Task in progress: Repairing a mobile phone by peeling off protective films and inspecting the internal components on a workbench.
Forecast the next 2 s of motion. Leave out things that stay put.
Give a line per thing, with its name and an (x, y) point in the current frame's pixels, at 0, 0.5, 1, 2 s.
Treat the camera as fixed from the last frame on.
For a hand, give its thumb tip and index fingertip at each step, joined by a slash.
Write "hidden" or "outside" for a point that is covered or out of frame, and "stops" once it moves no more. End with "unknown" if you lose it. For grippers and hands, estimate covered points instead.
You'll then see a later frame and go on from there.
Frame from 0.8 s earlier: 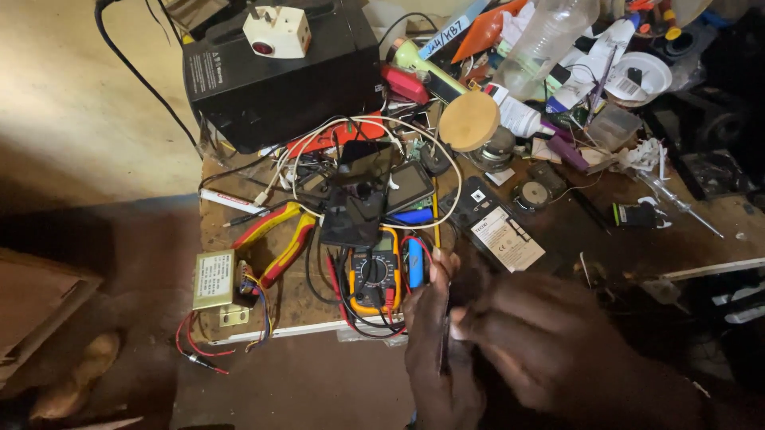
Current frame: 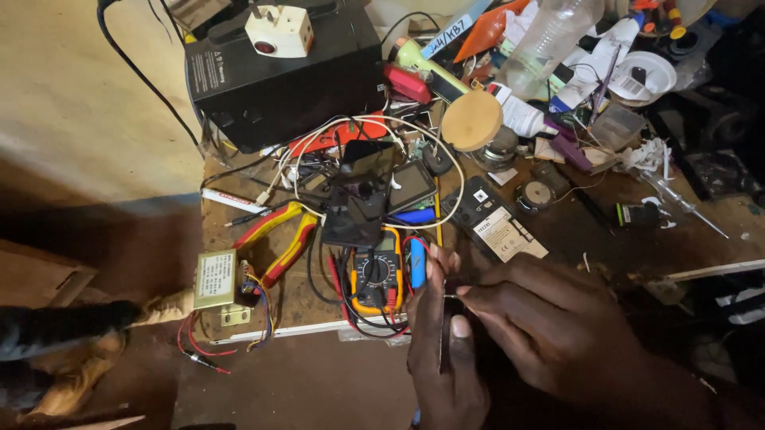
small thin metal blade: (452, 296) (439, 321) (449, 304) (447, 305)
right hand: (474, 307)/(464, 301) (471, 333)/(452, 317) (471, 308)/(460, 303) (474, 325)/(458, 307)

